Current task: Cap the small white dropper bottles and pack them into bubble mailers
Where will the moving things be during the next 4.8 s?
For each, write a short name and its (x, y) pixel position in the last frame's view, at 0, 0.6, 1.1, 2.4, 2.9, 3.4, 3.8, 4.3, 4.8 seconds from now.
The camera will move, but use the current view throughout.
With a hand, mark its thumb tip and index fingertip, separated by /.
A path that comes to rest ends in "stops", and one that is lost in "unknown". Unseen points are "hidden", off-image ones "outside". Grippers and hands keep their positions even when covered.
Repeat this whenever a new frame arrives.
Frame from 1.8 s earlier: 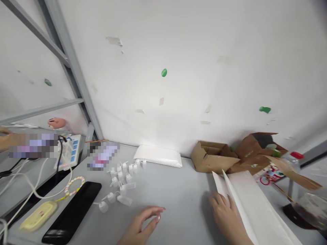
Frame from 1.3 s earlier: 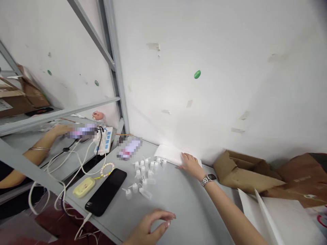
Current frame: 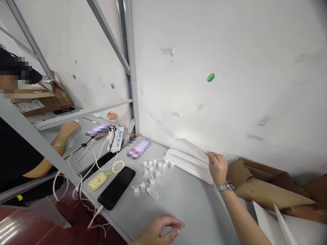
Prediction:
white bubble mailer: (194, 148) (196, 213) hidden (191, 215) (193, 215) (194, 214) (195, 214) (193, 217) (194, 218)
small white dropper bottle: (167, 163) (167, 163) (167, 163) (167, 163) (167, 163) (169, 159) (202, 177) hidden hidden
left hand: (181, 231)/(184, 226) (198, 187)/(199, 187) unknown

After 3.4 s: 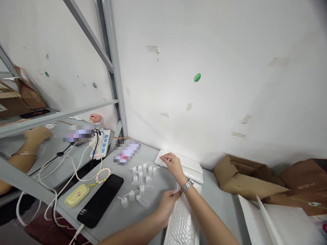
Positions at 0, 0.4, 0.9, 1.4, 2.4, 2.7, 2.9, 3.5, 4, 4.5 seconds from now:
white bubble mailer: (185, 221) (186, 221) (184, 223) (185, 224) (188, 226) (183, 222) (184, 225) (194, 244) outside outside
small white dropper bottle: (160, 162) (194, 179) hidden hidden hidden hidden hidden hidden hidden hidden
small white dropper bottle: (154, 171) (154, 171) (154, 171) (154, 171) (194, 186) hidden hidden hidden hidden hidden
right hand: (163, 157)/(160, 159) (199, 172)/(196, 171) (191, 187)/(196, 202) (154, 166)/(154, 165) (197, 177)/(196, 183) (188, 185)/(191, 196) (189, 194)/(189, 200) (207, 218)/(200, 206) (209, 205)/(206, 218) (218, 204)/(212, 205)

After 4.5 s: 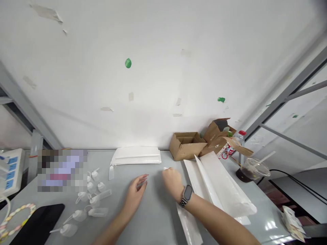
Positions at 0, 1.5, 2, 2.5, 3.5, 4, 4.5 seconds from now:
white bubble mailer: (187, 218) (187, 180) stops
white bubble mailer: (136, 155) (154, 189) hidden hidden (151, 208) (150, 208) (148, 208)
small white dropper bottle: (101, 186) (101, 186) (102, 187) (130, 169) hidden hidden hidden
small white dropper bottle: (104, 195) (104, 195) (104, 195) (104, 195) (104, 195) (103, 195) (144, 167)
left hand: (148, 181)/(148, 176) (138, 169)/(140, 167) unknown
right hand: (172, 173)/(168, 176) (163, 193)/(172, 201) (104, 182)/(104, 173) (134, 159)/(132, 164) (149, 172)/(151, 175) (107, 194)/(106, 195) (143, 171)/(141, 155)

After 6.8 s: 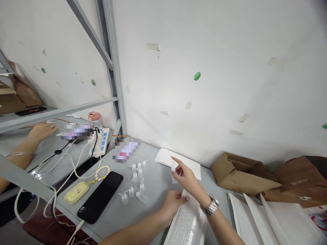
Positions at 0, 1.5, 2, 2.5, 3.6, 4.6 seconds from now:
white bubble mailer: hidden hidden (196, 225) (202, 236) outside (273, 233)
right hand: (175, 172)/(172, 159) (160, 183)/(158, 178) (205, 195)/(197, 194) (201, 201)/(194, 195) (256, 199)/(250, 203) (181, 174)/(184, 162)

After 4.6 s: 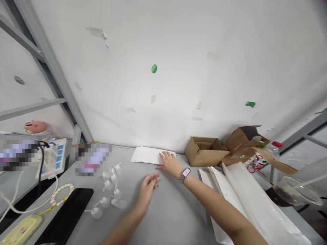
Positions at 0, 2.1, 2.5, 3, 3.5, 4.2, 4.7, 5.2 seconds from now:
white bubble mailer: (153, 155) (163, 202) (164, 205) (163, 206) (165, 209) (165, 205) hidden hidden
small white dropper bottle: (117, 193) (151, 165) (180, 169) (184, 178) (182, 173) hidden hidden hidden
small white dropper bottle: (119, 203) (119, 203) (119, 203) (119, 203) (119, 203) (119, 203) (120, 198) (151, 166)
left hand: (159, 176)/(159, 175) (162, 179)/(163, 176) (173, 193)/(170, 190) (171, 189)/(168, 188) (175, 198)/(173, 194) (170, 186)/(170, 189) unknown
right hand: (158, 167)/(160, 155) (156, 154)/(154, 157) (183, 161)/(183, 163) (186, 164)/(187, 170) (186, 166)/(184, 168) (169, 170)/(173, 174) (120, 199)/(120, 196) (151, 168)/(150, 152)

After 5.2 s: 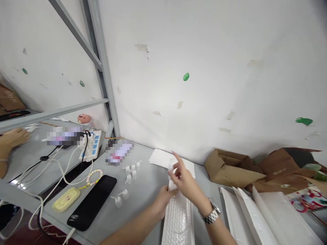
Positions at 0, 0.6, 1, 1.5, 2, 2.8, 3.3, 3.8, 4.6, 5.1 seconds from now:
white bubble mailer: hidden (183, 214) (179, 211) (176, 210) (175, 204) (175, 204) (178, 190) (184, 202) (176, 199) hidden
small white dropper bottle: (173, 170) (192, 181) hidden hidden hidden hidden hidden hidden hidden hidden
right hand: (171, 172)/(171, 156) (190, 180)/(189, 177) (188, 182)/(185, 182) (171, 164)/(172, 163) (175, 203)/(173, 199) (166, 215)/(166, 202) (180, 199)/(175, 198) unknown

